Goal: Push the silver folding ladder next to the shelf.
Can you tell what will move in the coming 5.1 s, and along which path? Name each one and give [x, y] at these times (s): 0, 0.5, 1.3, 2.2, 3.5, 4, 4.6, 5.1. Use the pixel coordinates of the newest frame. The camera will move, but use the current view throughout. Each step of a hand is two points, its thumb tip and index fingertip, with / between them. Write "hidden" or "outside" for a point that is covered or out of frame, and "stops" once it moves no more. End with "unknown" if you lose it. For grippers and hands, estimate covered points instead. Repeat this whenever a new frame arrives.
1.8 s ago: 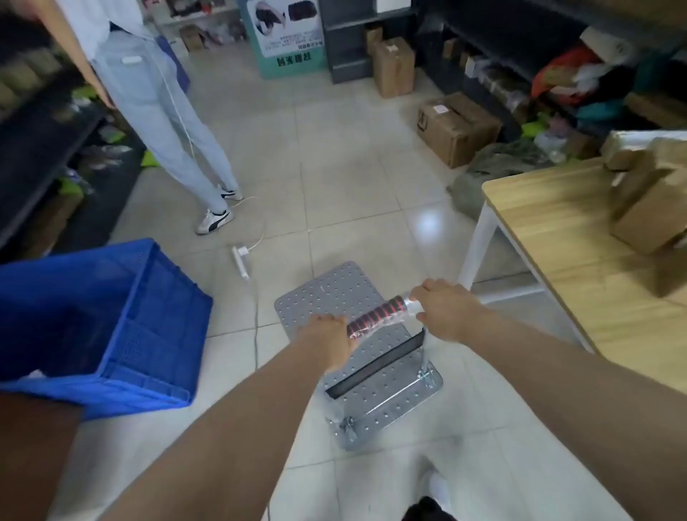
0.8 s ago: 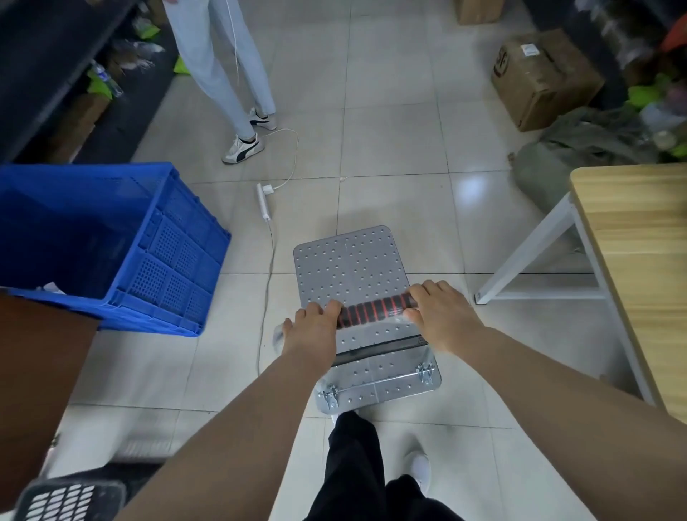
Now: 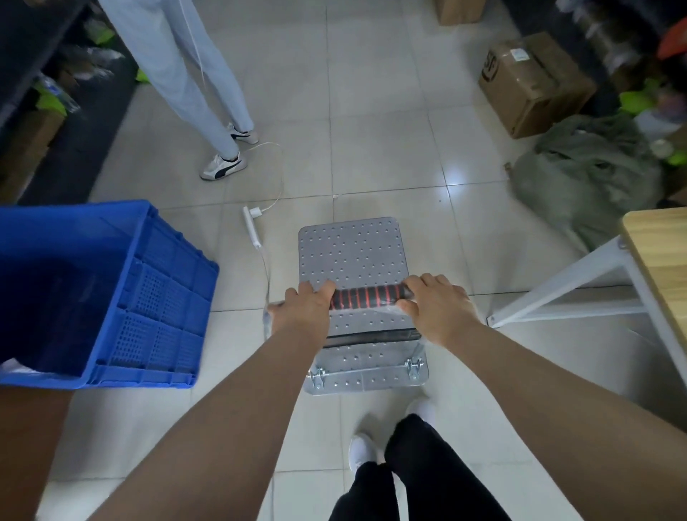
silver folding platform cart with red-striped grip: [360, 305] [387, 213] [357, 127] [369, 40] outside outside outside outside
left hand: [306, 319]/[325, 290] [331, 235]/[343, 215] [316, 146]/[330, 132] [347, 53]/[341, 53] outside outside outside outside
right hand: [401, 297]/[405, 287] [411, 213]/[416, 208] [386, 127]/[391, 127] [382, 43]/[385, 46] outside outside outside outside

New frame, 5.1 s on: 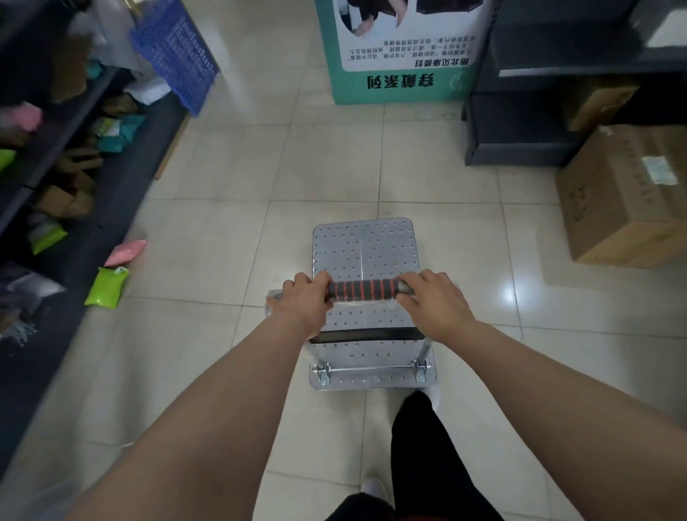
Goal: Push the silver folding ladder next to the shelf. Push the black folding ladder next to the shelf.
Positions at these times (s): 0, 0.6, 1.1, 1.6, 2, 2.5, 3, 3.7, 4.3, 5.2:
silver folding platform cart with red-striped grip: [369, 303] [365, 179] [344, 104] [360, 46] [360, 27] [344, 18] [354, 3] [369, 14] hidden hidden
left hand: [327, 301]/[326, 287] [337, 189]/[336, 177] [327, 121]/[330, 109] [334, 69]/[331, 63] [342, 47]/[340, 44] [342, 36]/[336, 32] [338, 24]/[331, 16] [335, 132]/[312, 145] [455, 364]/[430, 401] outside
right hand: [399, 291]/[398, 276] [397, 172]/[395, 167] [382, 103]/[381, 100] [379, 50]/[378, 47] [384, 33]/[382, 26] [371, 21]/[373, 7] [362, 14]/[356, 5] [341, 96]/[324, 104] [409, 301]/[379, 313] outside

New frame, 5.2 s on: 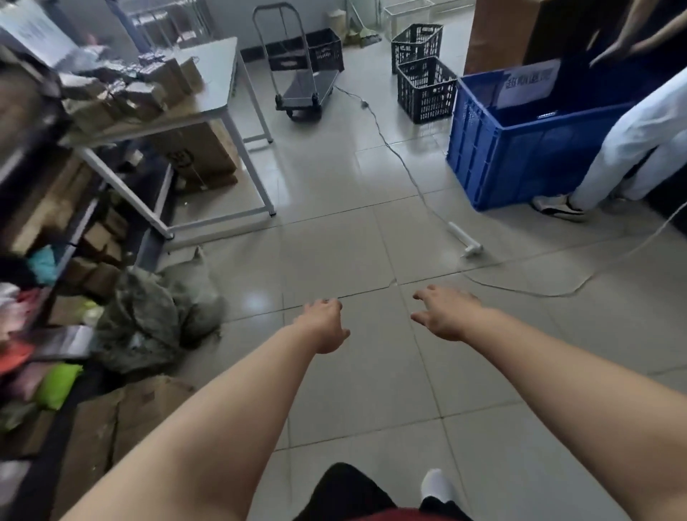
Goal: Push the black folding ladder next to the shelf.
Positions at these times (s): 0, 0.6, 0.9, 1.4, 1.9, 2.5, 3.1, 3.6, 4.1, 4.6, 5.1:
left hand: [348, 328]/[336, 306] [278, 191]/[272, 184] [270, 154]/[265, 149] [278, 100]/[274, 99] [275, 66]/[271, 65] [266, 32]/[265, 33] [267, 8]/[264, 8] [258, 2]/outside [266, 9]/[268, 9] [270, 9]/[271, 13] [264, 8]/[275, 1]
right hand: [412, 311]/[416, 293] [315, 175]/[324, 169] [304, 144]/[313, 141] [304, 89]/[310, 89] [297, 55]/[302, 55] [284, 26]/[289, 27] [284, 2]/[289, 4] outside [277, 3]/[280, 4] [279, 3]/[280, 6] [281, 8]/[280, 3]

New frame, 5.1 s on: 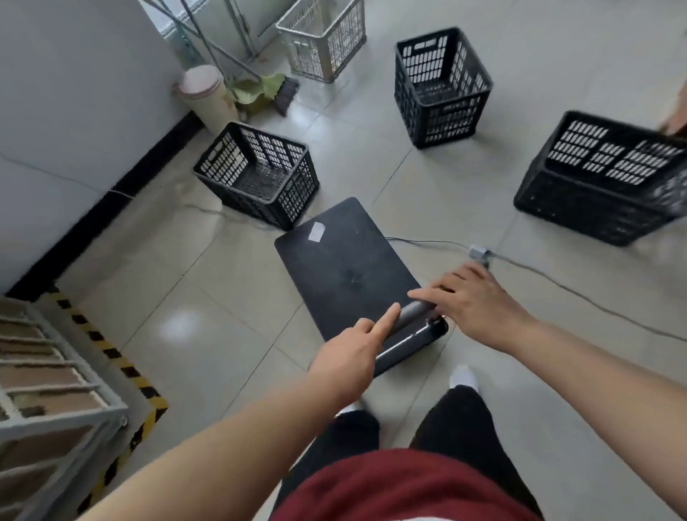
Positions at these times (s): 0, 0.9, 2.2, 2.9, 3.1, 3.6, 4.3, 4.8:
black folding platform cart with white sticker: [359, 286] [348, 321] [405, 368] [433, 347] [451, 357] [492, 372] [557, 410] [612, 439]
left hand: [363, 351]/[394, 302] [261, 445]/[301, 406] [315, 510]/[326, 494] [353, 394]/[358, 393] [383, 387]/[386, 386] [464, 391]/[470, 390] [613, 386]/[616, 388] outside
right hand: [438, 311]/[414, 293] [352, 426]/[345, 392] outside [390, 460]/[405, 442] [410, 458]/[426, 443] [483, 466]/[502, 455] [607, 462]/[626, 465] outside

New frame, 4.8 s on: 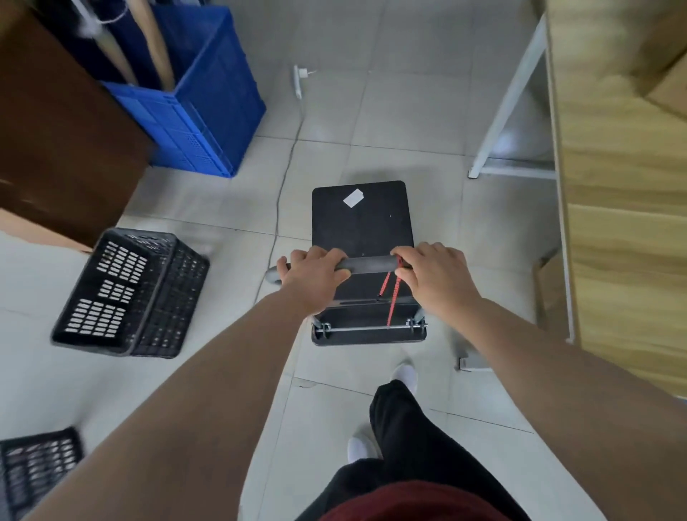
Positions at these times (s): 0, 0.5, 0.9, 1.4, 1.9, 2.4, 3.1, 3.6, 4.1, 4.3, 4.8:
black folding platform cart with white sticker: [365, 263] [376, 180] [363, 118] [370, 54] outside outside outside outside outside outside outside
left hand: [342, 265]/[342, 260] [356, 184]/[355, 184] [349, 117]/[349, 122] [353, 52]/[354, 58] outside/[381, 5] outside outside outside outside outside outside
right hand: [401, 267]/[398, 254] [408, 185]/[405, 177] [394, 122]/[395, 116] [393, 55]/[393, 53] outside outside outside outside outside outside outside

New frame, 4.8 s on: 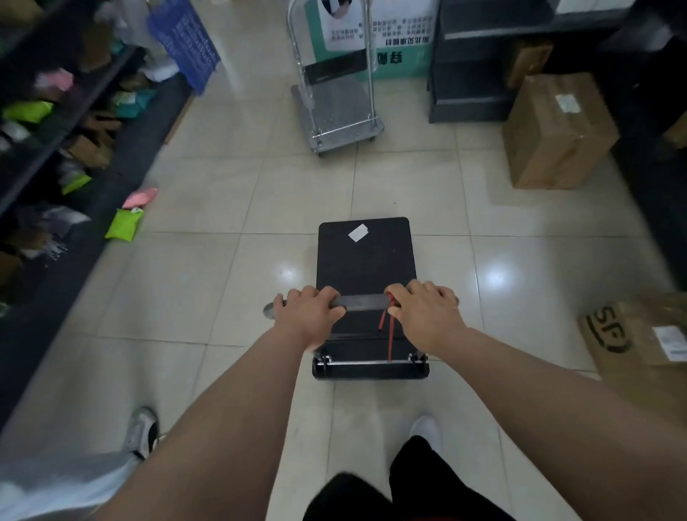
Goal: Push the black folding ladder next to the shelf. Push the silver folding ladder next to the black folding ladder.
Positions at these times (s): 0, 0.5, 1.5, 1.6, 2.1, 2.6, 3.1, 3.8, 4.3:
black folding platform cart with white sticker: [368, 298] [359, 193] [325, 127] [325, 126] [337, 242] stops
left hand: [335, 304]/[332, 299] [356, 189]/[349, 192] [317, 130]/[312, 136] [319, 127]/[316, 130] [372, 83]/[368, 99] [413, 51]/[407, 61] [390, 12]/[382, 28] outside outside
right hand: [394, 302]/[391, 289] [398, 184]/[395, 178] [351, 122]/[349, 116] [350, 117]/[350, 112] [406, 77]/[405, 78] [448, 38]/[444, 41] outside outside outside

